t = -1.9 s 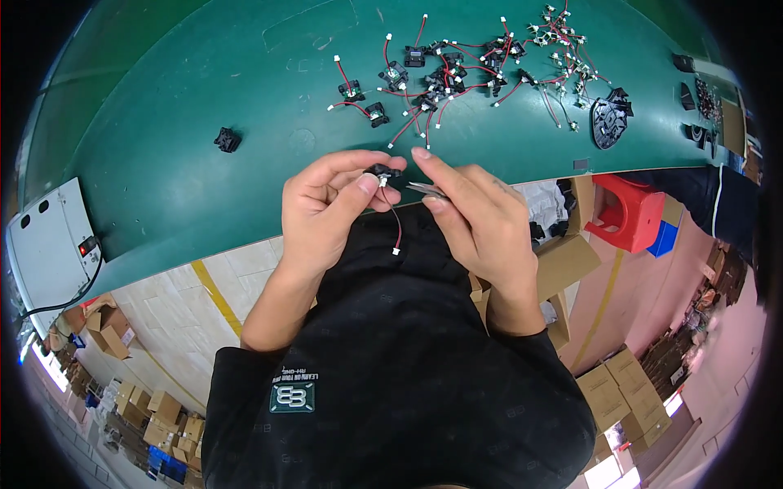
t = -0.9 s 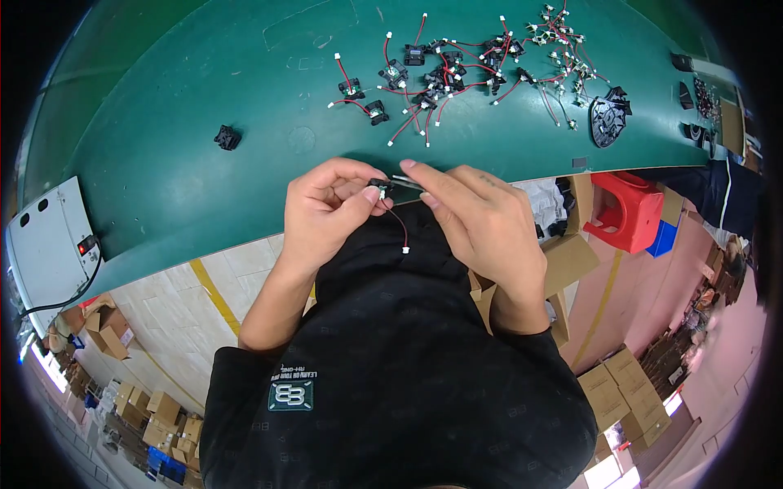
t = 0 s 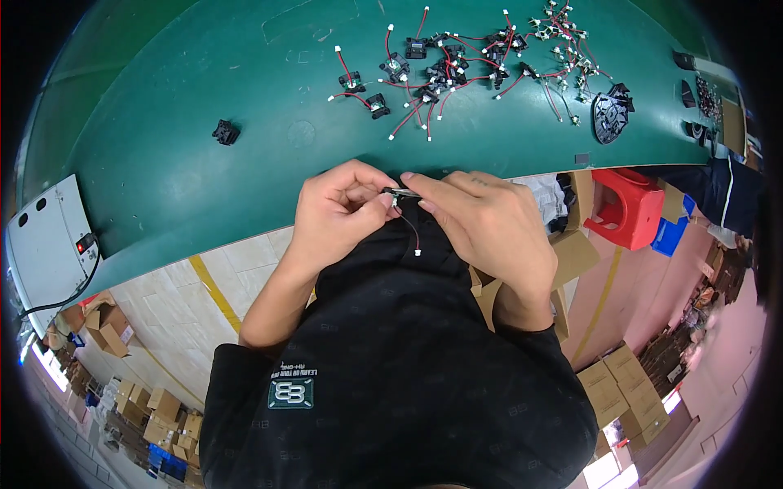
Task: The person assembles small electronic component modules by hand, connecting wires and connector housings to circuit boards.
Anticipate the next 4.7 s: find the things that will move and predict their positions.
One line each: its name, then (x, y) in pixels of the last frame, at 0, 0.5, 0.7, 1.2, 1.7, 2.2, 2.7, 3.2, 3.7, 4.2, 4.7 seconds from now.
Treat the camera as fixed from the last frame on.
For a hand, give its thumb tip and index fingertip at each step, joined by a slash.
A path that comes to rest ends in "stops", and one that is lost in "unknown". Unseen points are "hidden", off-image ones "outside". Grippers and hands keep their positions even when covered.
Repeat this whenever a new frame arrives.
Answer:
metal tweezers: (409, 194) (407, 197) (415, 197) (423, 193) (417, 195) (420, 187) (439, 142) (530, 127) (582, 123) (600, 130) (584, 138)
black module with red wire: (393, 196) (390, 199) (398, 201) (399, 198) (393, 191) (390, 180) (411, 132) (435, 40) stops
black plastic housing: (225, 131) (225, 131) (225, 131) (225, 131) (225, 131) (225, 131) (225, 131) (221, 128) (225, 127) (229, 114) (225, 117)
small circuit board with red wire: hidden hidden hidden hidden hidden hidden hidden hidden hidden (566, 126) (546, 155)
left hand: (385, 196)/(389, 186) (385, 199)/(390, 188) (393, 202)/(397, 191) (391, 196)/(395, 179) (386, 195)/(379, 179) (383, 185)/(376, 165) (360, 160)/(351, 134) (220, 137)/(210, 117) (226, 130)/(207, 121) (246, 117)/(227, 105) (249, 108)/(231, 110)
right hand: (431, 206)/(416, 179) (429, 208)/(425, 193) (434, 211)/(436, 191) (416, 203)/(419, 181) (411, 196)/(412, 181) (408, 190)/(410, 172) (426, 139)/(434, 118) (561, 125)/(551, 128) (571, 127)/(580, 125) (571, 133)/(576, 119) (543, 142)/(551, 136)

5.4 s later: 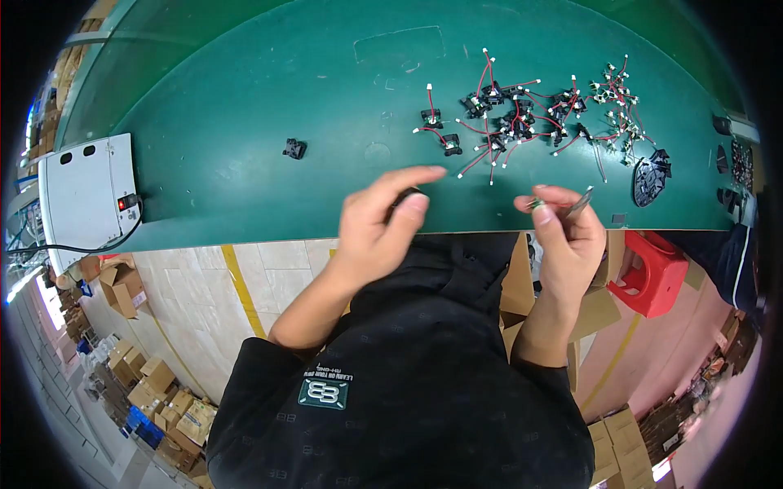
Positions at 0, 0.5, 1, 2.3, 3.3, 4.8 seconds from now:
metal tweezers: (579, 205) (513, 231) (497, 241) (470, 259) (464, 274) (469, 284)
black plastic housing: (407, 198) (443, 208) (443, 225) (446, 238) (446, 234) (448, 231)
small circuit board with red wire: (535, 204) (465, 221) (451, 224) (447, 239) stops
left hand: (416, 197)/(431, 172) (438, 227)/(446, 177) (441, 233)/(451, 195) (427, 227)/(454, 202) (431, 247)/(449, 212) (433, 250)/(455, 214)
right hand: (538, 206)/(540, 192) (471, 228)/(478, 214) (460, 231)/(463, 217) (457, 236)/(458, 226) (456, 243)/(457, 238) (452, 243)/(461, 241)

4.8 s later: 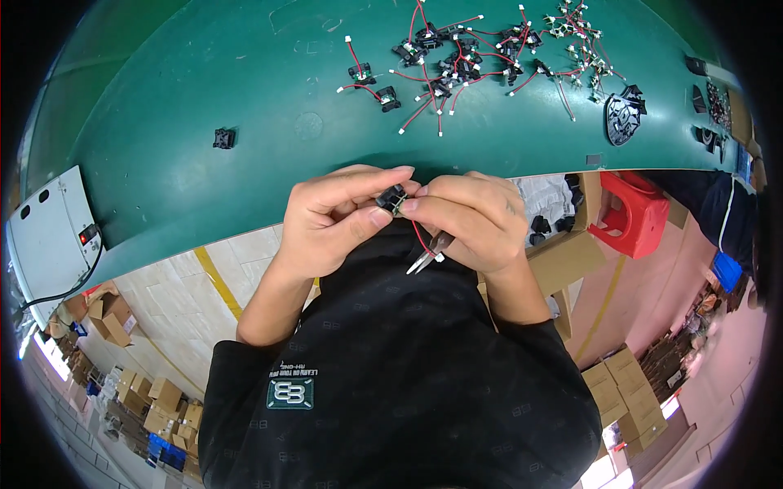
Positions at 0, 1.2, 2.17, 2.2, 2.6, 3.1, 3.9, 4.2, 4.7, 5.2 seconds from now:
metal tweezers: (431, 252) (446, 252) (430, 256) (430, 256) (423, 248) (424, 242) (446, 240) (444, 247) (443, 242) (445, 266)
black plastic housing: (390, 197) (387, 191) (387, 197) (387, 197) (387, 197) (389, 195) (400, 209) (398, 213) (396, 208) (383, 196)
left hand: (384, 219)/(402, 175) (383, 213)/(377, 169) (378, 215)/(396, 173) (378, 215)/(397, 173) (379, 214)/(393, 172) (386, 214)/(397, 170) (403, 228)/(409, 176) (403, 229)/(409, 178) (399, 227)/(408, 174) (386, 212)/(394, 165)
right hand: (405, 208)/(412, 205) (417, 212)/(428, 206) (414, 214)/(416, 209) (414, 213)/(415, 209) (414, 210)/(409, 205) (419, 203)/(410, 200) (426, 208)/(423, 199) (427, 211)/(421, 203) (424, 211)/(421, 200) (419, 213)/(427, 208)

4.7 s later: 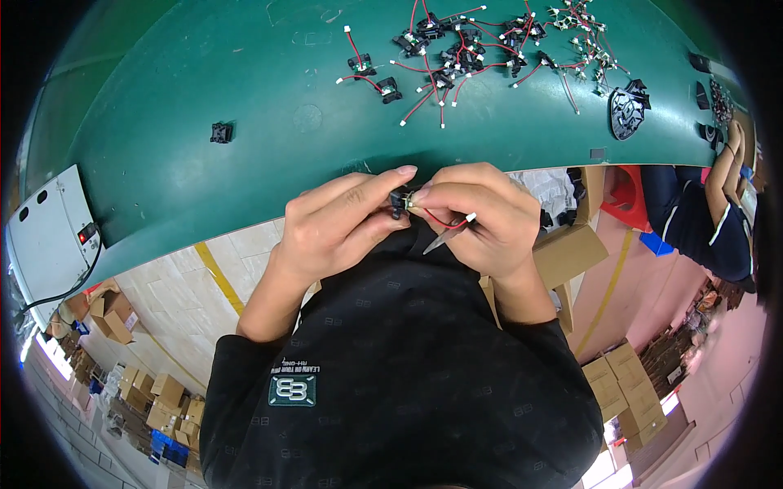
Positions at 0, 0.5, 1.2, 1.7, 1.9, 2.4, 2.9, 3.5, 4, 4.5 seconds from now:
metal tweezers: (445, 236) (448, 261) (422, 258) (424, 255) (422, 250) (422, 241) (427, 237) (430, 241) (426, 238) (421, 216)
black plastic housing: (398, 202) (385, 189) (391, 193) (387, 202) (386, 204) (384, 200) (390, 204) (395, 195) (386, 201) (381, 178)
small circuit board with red wire: (409, 200) (414, 201) (399, 201) (396, 206) (396, 206) (394, 199) (399, 201) (403, 196) (395, 198) (385, 181)
left hand: (401, 220)/(410, 167) (388, 205)/(395, 157) (392, 210)/(401, 156) (393, 224)/(400, 168) (394, 222)/(398, 169) (393, 219)/(397, 168) (395, 218)/(401, 171) (395, 213)/(405, 165) (392, 219)/(402, 170) (379, 199)/(393, 155)
right hand: (426, 204)/(423, 194) (421, 207)/(430, 202) (415, 207)/(417, 199) (415, 211)/(413, 204) (416, 209)/(412, 202) (411, 204)/(408, 198) (416, 201)/(413, 197) (418, 199)/(417, 194) (410, 201)/(410, 195) (408, 198)/(397, 182)

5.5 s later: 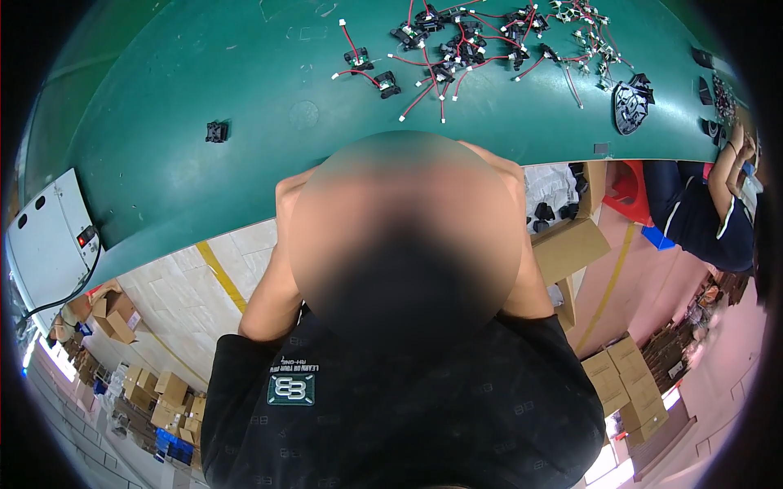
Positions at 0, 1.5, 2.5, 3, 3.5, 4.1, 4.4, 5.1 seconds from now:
metal tweezers: hidden (403, 181) (428, 183) (419, 179) (455, 160) (434, 163) (442, 164) (440, 172)
black plastic housing: hidden (390, 181) (392, 189) (392, 184) (406, 162) (399, 163) (406, 160) (408, 172)
small circuit board with red wire: hidden (393, 189) (394, 194) (394, 186) (411, 168) (400, 169) (408, 168) (408, 178)
left hand: (380, 184)/(391, 160) (381, 187)/(387, 169) (382, 191)/(381, 181) (386, 184)/(381, 171) (389, 179)/(396, 145) (385, 176)/(394, 153) (393, 175)/(401, 147) (394, 180)/(408, 156)
right hand: (416, 185)/(417, 164) (430, 190)/(417, 167) (416, 193)/(420, 172) (410, 187)/(414, 173) (420, 168)/(424, 158) (410, 175)/(422, 167) (415, 172)/(422, 165) (421, 177)/(425, 162)

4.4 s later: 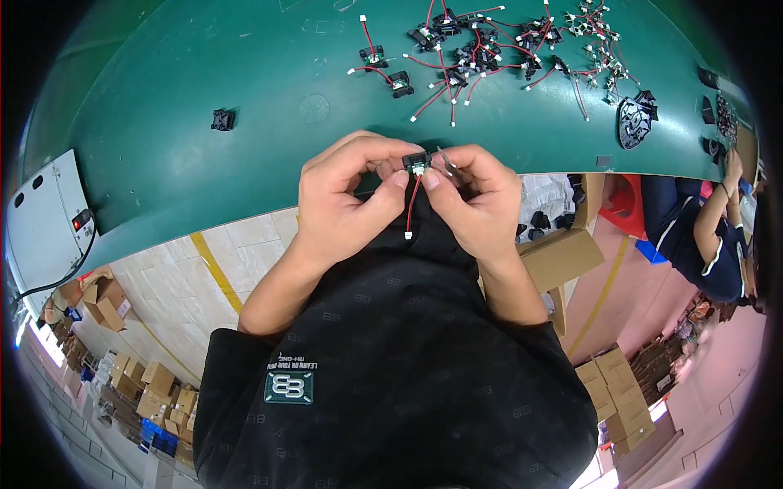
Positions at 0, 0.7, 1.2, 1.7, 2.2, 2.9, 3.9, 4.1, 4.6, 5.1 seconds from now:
metal tweezers: (449, 167) (447, 175) (428, 183) (552, 121) (601, 127) (589, 172) (454, 203) (454, 199) (446, 203) (445, 216)
black plastic housing: (416, 161) (417, 173) (408, 185) (525, 111) (516, 86) stops
small circuit board with red wire: (418, 169) (417, 179) (410, 191) (528, 111) (519, 86) stops
black plastic housing: (223, 120) (223, 120) (223, 120) (223, 120) (212, 120) (400, 159) (421, 159) (422, 160) (415, 170) (405, 170)
small green circuit board with prongs: hidden hidden hidden hidden (573, 93) (568, 122) (433, 166) (434, 165) (424, 175) (422, 175)
left hand: (400, 175)/(411, 148) (400, 180)/(417, 157) (400, 187)/(403, 172) (225, 120)/(205, 99) (212, 118)/(205, 116) (384, 164)/(399, 128) (408, 175)/(409, 141) (409, 174)/(409, 141) (409, 190)/(418, 145) (399, 192)/(408, 144)
right hand: (422, 174)/(429, 168) (427, 179)/(432, 164) (421, 185)/(433, 172) (532, 115)/(536, 109) (573, 102)/(580, 104) (564, 135)/(577, 130) (450, 186)/(457, 174) (452, 188)/(456, 171) (437, 194)/(448, 180) (438, 195)/(447, 181)

